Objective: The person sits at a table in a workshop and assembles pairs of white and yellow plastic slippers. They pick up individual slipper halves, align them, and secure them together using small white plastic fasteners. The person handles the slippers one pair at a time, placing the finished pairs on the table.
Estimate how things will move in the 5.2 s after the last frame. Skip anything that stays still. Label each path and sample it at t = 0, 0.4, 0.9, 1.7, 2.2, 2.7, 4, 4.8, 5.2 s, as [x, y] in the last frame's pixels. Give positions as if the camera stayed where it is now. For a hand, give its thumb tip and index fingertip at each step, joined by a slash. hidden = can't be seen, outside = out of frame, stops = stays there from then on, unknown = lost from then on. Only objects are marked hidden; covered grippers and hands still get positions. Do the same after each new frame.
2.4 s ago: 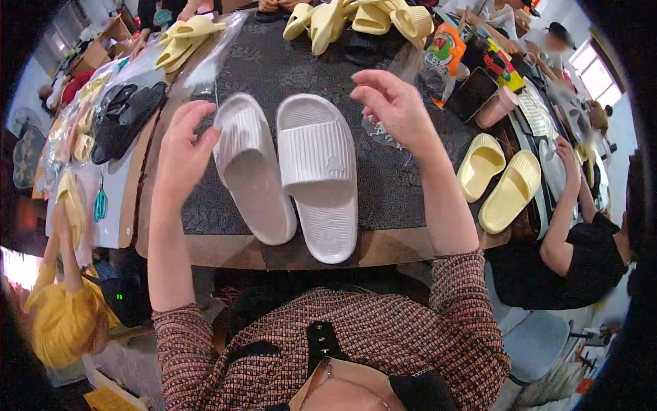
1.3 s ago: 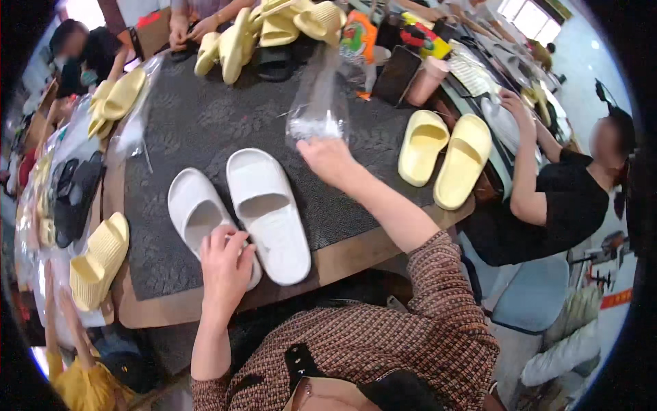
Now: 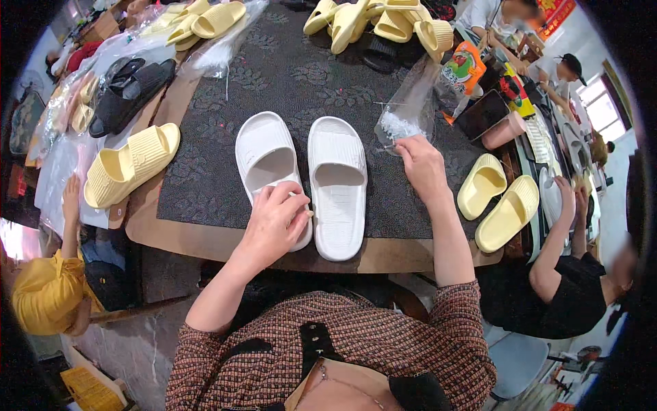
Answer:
thin white plastic fastener: [391, 150] [388, 155] [283, 238] [199, 192] [207, 200] [288, 248] [308, 207] [309, 197] [310, 192]
left hand: [304, 215]/[305, 203] [315, 205]/[316, 186] [281, 210]/[283, 204] [228, 201]/[234, 196] [220, 198]/[230, 194] [236, 201]/[232, 190] [283, 208]/[262, 174] [276, 220]/[268, 196] [283, 207]/[273, 171]
right hand: [401, 147]/[401, 144] [399, 158]/[399, 152] [318, 258]/[305, 244] outside [342, 222]/[338, 208] [353, 252]/[359, 241] [333, 217]/[334, 214] [332, 204]/[340, 203] [332, 202]/[340, 201]

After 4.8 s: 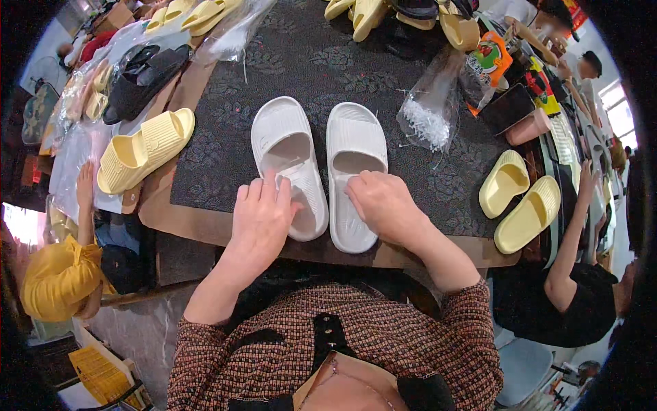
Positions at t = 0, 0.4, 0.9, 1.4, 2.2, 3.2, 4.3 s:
white plastic slipper: [289, 167] [289, 167] [289, 167] [289, 167] [286, 160] [287, 161] [312, 199]
thin white plastic fastener: [326, 185] [328, 180] [330, 176] [335, 172] [353, 130] [308, 99] [352, 121]
left hand: [292, 207]/[283, 182] [299, 194]/[289, 157] [305, 184]/[295, 149] [323, 173]/[320, 171] [332, 166]/[324, 167] [311, 162]/[311, 154] [340, 119]/[348, 123]
right hand: [350, 193]/[358, 192] [350, 191]/[359, 190] [350, 189]/[360, 188] [349, 180]/[357, 179] [372, 109]/[377, 110] [301, 83]/[303, 81] [362, 119]/[362, 112]

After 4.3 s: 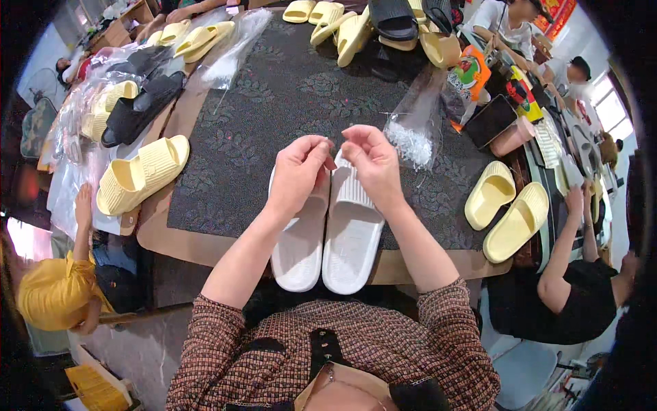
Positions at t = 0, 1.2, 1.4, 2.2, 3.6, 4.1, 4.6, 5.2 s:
white plastic slipper: [300, 220] [300, 220] [300, 220] [300, 220] [300, 220] [300, 220] [291, 220] [438, 206]
white plastic slipper: [354, 220] [354, 220] [354, 220] [354, 220] [354, 220] [354, 220] [346, 215] [470, 175]
yellow plastic slipper: [160, 162] [160, 162] [160, 162] [160, 162] [160, 162] [160, 162] [163, 163] [174, 165]
thin white plastic fastener: [336, 147] [331, 151] [331, 153] [329, 157] [332, 167] [324, 135] [332, 145] hidden
left hand: [325, 145]/[332, 148] [322, 147]/[327, 145] [322, 150]/[326, 150] [321, 152]/[325, 155] [330, 170]/[327, 170] [308, 149]/[313, 140] [129, 180]/[108, 174] [122, 182]/[102, 178]
right hand: [345, 144]/[345, 137] [337, 158]/[339, 154] [335, 157]/[339, 154] [333, 163]/[336, 160] [335, 171]/[336, 172] [345, 167]/[345, 153] [332, 234]/[324, 210] [476, 209]/[475, 198]

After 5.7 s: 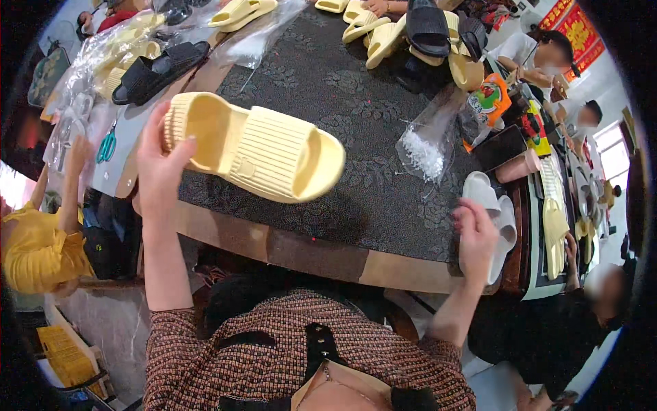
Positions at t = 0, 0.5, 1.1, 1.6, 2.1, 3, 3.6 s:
yellow plastic slipper: [221, 137] [257, 147] [246, 188] [289, 179] [286, 177] [295, 182] [300, 185]
yellow plastic slipper: [277, 157] [332, 178] [405, 228] [356, 194] stops
thin white plastic fastener: hidden hidden hidden hidden hidden [409, 169] [344, 209]
left hand: [189, 137]/[173, 103] [245, 167]/[219, 121] [218, 191]/[228, 141] [289, 182]/[296, 155] [296, 200]/[300, 183] unknown
right hand: [465, 210]/[463, 201] [374, 191]/[379, 169] [470, 189]/[460, 169] [434, 153]/[431, 147] [420, 170]/[418, 161] [416, 170]/[415, 166] [360, 215]/[358, 207]

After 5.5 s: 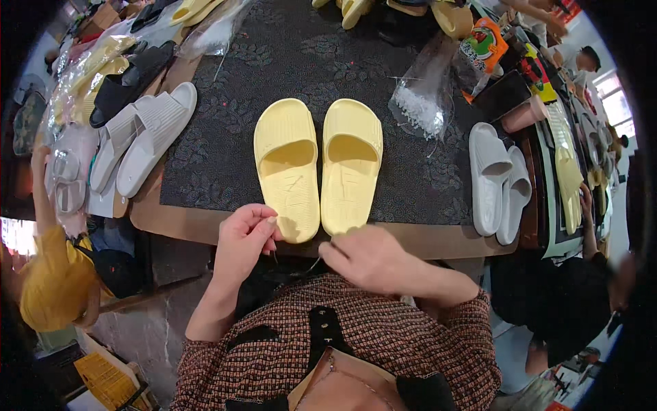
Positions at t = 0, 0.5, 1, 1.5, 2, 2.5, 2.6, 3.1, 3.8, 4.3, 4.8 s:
yellow plastic slipper: [287, 170] [287, 170] [287, 170] [287, 167] [287, 166] [288, 167] [287, 167] [281, 189] stops
thin white plastic fastener: [300, 269] [319, 202] [331, 180] [345, 173] [355, 96] [317, 91] [327, 80] [315, 97] [315, 106] stops
left hand: [270, 219]/[274, 216] [280, 198]/[291, 191] [311, 166]/[304, 150] [335, 171]/[305, 148] [335, 171]/[306, 151] [331, 170]/[308, 145] [331, 173]/[310, 148] [314, 103]/[317, 99] [305, 108]/[313, 103] stops
right hand: [343, 264]/[330, 248] [358, 193]/[359, 188] [362, 175]/[357, 165] [388, 140]/[386, 132] [364, 99]/[367, 100] [322, 86]/[320, 81] [333, 74]/[331, 70] [323, 93]/[320, 88] [323, 112]/[323, 104] [320, 118]/[322, 111] [323, 117]/[324, 112]

